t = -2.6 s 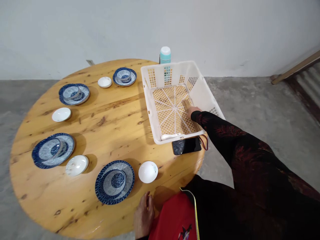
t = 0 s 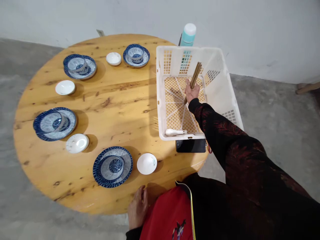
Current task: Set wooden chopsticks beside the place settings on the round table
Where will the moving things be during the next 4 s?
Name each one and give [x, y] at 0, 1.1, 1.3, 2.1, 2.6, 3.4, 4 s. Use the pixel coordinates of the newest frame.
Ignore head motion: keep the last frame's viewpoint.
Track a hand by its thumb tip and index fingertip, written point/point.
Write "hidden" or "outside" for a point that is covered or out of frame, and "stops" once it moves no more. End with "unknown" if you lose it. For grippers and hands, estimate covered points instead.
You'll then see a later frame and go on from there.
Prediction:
bundle of wooden chopsticks: hidden [158, 174] [150, 183] [150, 210] [146, 207] [134, 197] [130, 193]
left hand: [145, 191]/[145, 187] [163, 204]/[162, 197] [158, 211]/[153, 214] [159, 212]/[153, 214] [151, 233]/[158, 214] [138, 208]/[144, 202] [135, 207]/[143, 197]

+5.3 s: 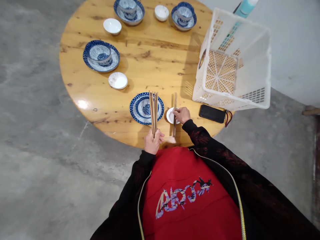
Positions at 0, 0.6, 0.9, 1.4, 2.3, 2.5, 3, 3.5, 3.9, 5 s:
bundle of wooden chopsticks: [154, 119] [153, 118] [153, 119] [152, 120] [150, 120] [149, 119] [150, 119] [149, 119] [151, 120] [151, 135]
left hand: [160, 129]/[160, 132] [159, 129]/[159, 132] [159, 129]/[159, 132] [158, 131]/[158, 134] [155, 131]/[156, 134] [155, 130]/[155, 133] [155, 130]/[155, 133] [155, 130]/[155, 133] [157, 130]/[156, 134] [157, 143]/[159, 146]
right hand: [174, 112]/[174, 115] [175, 112]/[177, 116] [179, 112]/[179, 116] [178, 114]/[178, 118] [172, 117]/[172, 121] [172, 117]/[173, 121] [173, 118]/[173, 121] [173, 117]/[174, 121] [175, 114]/[176, 117] [171, 124]/[170, 125]

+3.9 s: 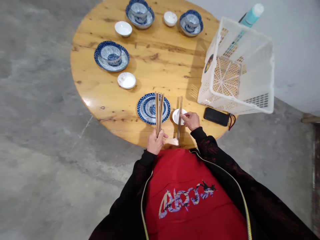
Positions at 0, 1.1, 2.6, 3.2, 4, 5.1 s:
bundle of wooden chopsticks: [158, 119] [160, 133] [160, 186] [58, 223] [15, 159] [38, 40]
pair of wooden chopsticks: hidden [178, 136] [223, 236] outside [17, 156] [79, 54]
left hand: [164, 129]/[163, 133] [166, 141]/[166, 145] [169, 186]/[170, 180] [72, 227]/[85, 213] [21, 166]/[38, 164] [34, 49]/[41, 58]
right hand: [181, 115]/[182, 118] [181, 123]/[179, 125] [205, 181]/[198, 172] [144, 197]/[144, 185] [84, 136]/[91, 135] [115, 76]/[113, 79]

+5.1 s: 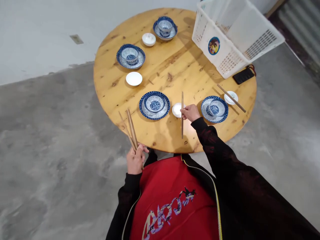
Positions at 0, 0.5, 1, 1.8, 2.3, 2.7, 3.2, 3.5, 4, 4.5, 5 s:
bundle of wooden chopsticks: [133, 137] [124, 130] [125, 130] [124, 130] [124, 130] [140, 124] [129, 124] [131, 123] [127, 123] [127, 124] [142, 126]
pair of wooden chopsticks: [182, 115] [176, 110] [177, 110] [176, 111] [175, 111] [175, 111] [178, 111] stops
left hand: [142, 145]/[143, 147] [131, 138]/[133, 140] [133, 138]/[134, 140] [132, 138]/[134, 140] [132, 138]/[134, 141] [144, 137]/[146, 140] [134, 135]/[136, 137] [135, 133]/[138, 136] [131, 134]/[134, 136] [132, 135]/[135, 137] [143, 136]/[146, 139]
right hand: [181, 111]/[181, 114] [181, 107]/[180, 110] [180, 107]/[180, 108] [181, 106]/[182, 108] unknown

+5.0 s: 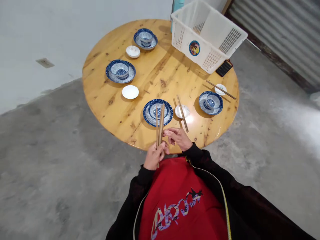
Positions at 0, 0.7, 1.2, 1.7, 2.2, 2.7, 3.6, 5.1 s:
bundle of wooden chopsticks: [159, 135] [167, 137] [171, 136] [170, 144] [149, 150] [90, 166] [50, 121] [88, 88]
pair of wooden chopsticks: hidden [174, 132] [184, 128] [182, 132] [161, 136] [106, 153] [78, 108] [104, 79]
left hand: [165, 143]/[166, 146] [174, 142]/[175, 145] [179, 145]/[179, 146] [179, 152]/[179, 154] [157, 160]/[159, 161] [95, 176]/[106, 175] [59, 123]/[72, 127] [77, 91]/[77, 98]
right hand: [165, 132]/[164, 135] [172, 134]/[175, 140] [182, 128]/[182, 131] [182, 131]/[181, 133] [160, 136]/[160, 138] [100, 150]/[109, 152] [73, 103]/[82, 110] [97, 77]/[101, 85]

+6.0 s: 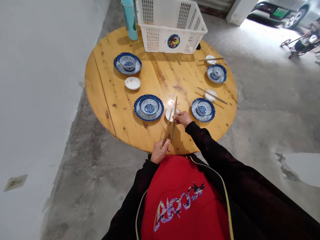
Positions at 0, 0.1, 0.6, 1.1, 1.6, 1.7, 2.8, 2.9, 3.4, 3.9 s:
bundle of wooden chopsticks: [166, 135] [163, 135] [156, 135] [155, 136] stops
left hand: [169, 141]/[169, 150] [166, 141]/[167, 149] [159, 144]/[162, 147] [159, 145]/[160, 146] stops

